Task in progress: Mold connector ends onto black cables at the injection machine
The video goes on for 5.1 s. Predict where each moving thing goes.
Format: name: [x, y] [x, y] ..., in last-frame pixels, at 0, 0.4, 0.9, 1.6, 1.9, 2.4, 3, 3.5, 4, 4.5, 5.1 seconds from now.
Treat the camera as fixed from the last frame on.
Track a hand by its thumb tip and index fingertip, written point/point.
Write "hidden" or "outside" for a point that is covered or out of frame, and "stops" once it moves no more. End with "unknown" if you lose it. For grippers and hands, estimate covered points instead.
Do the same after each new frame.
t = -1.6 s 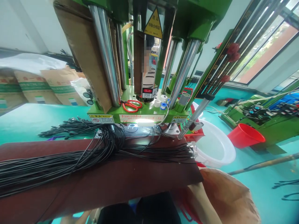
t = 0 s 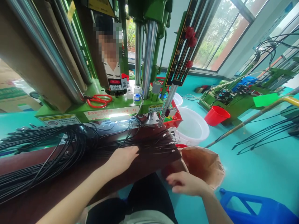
bunch of black cables with silver plugs: [143, 150] [142, 158] [147, 173] [152, 179] [143, 167] [125, 155] [131, 166] [134, 169] [135, 171] [144, 168] [140, 170]
slotted metal fixture bar: hidden hidden hidden hidden hidden hidden hidden [148, 125] [151, 140] stops
left hand: [135, 153]/[135, 155] [125, 169]/[126, 168] [150, 179]/[150, 184] [161, 162]/[160, 170] [151, 158]/[150, 163] [131, 144]/[131, 148] [139, 147]/[136, 153] [142, 151]/[143, 153] [148, 150]/[146, 154] [157, 155]/[155, 159] [153, 153]/[150, 155]

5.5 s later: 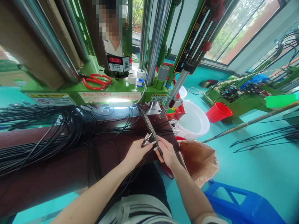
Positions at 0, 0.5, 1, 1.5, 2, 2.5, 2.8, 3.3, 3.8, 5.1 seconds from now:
bunch of black cables with silver plugs: [140, 160] [138, 161] [138, 162] [137, 162] [135, 162] [137, 162] [137, 163] [135, 162] [136, 165] [132, 170]
slotted metal fixture bar: [152, 132] [151, 133] [150, 134] [149, 134] [150, 133] [150, 133] [149, 133] [150, 131] [147, 134] [143, 137]
left hand: [153, 144]/[149, 148] [147, 138]/[144, 142] [151, 141]/[145, 143] [148, 135]/[144, 139] [137, 130]/[139, 135] [144, 136]/[140, 139] [145, 137]/[141, 140] [132, 130]/[133, 133] [139, 135]/[137, 142] [134, 135]/[130, 145]
right hand: [159, 141]/[155, 136] [158, 142]/[154, 136] [157, 143]/[153, 137] [156, 143]/[152, 137] [158, 143]/[153, 138] [158, 144]/[154, 138] [158, 144]/[153, 138] [158, 143]/[153, 137] [157, 146]/[152, 140] [155, 152]/[149, 143]

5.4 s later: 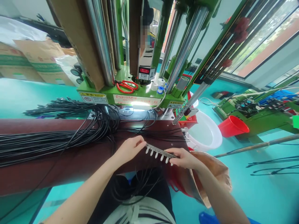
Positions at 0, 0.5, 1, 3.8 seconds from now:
bunch of black cables with silver plugs: [146, 177] [145, 164] [145, 159] [145, 159]
slotted metal fixture bar: [160, 151] [150, 138] stops
left hand: [145, 142]/[143, 148] [126, 129]/[126, 133] [136, 125]/[136, 125] [137, 126]/[136, 128]
right hand: [171, 161]/[164, 153] [166, 138]/[162, 137] [158, 126]/[155, 127] [148, 105]/[147, 105]

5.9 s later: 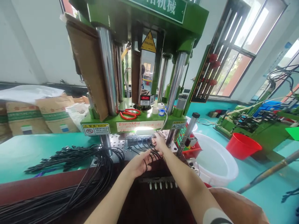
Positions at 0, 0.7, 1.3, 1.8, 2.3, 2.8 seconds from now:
bunch of black cables with silver plugs: [156, 202] [156, 202] [156, 202] [156, 202] [157, 212] [158, 176]
slotted metal fixture bar: [158, 180] [158, 180] [158, 180] [158, 180] [159, 180] [146, 148]
slotted metal fixture bar: [143, 138] [142, 139] [156, 152] [154, 155] [159, 156] hidden
bunch of black cables with molded ends: [146, 156] [132, 189] [63, 155] [71, 160] stops
left hand: [151, 149]/[155, 152] [142, 217]/outside [79, 143]/[77, 149] [79, 167]/[67, 179] outside/[153, 216] [170, 204]/[163, 185]
right hand: [154, 131]/[154, 134] [157, 138]/[156, 139] [170, 150]/[171, 151] [172, 167]/[168, 164] [181, 179]/[176, 177] [166, 148]/[161, 144]

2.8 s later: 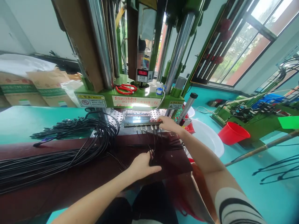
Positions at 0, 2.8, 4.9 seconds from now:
bunch of black cables with silver plugs: [152, 148] [138, 133] [139, 133]
slotted metal fixture bar: [143, 124] [135, 113] hidden
left hand: [160, 167]/[156, 154] [132, 118]/[131, 119] [133, 122]/[131, 118]
right hand: [161, 126]/[157, 123] [143, 119]/[143, 122] [138, 116]/[138, 115]

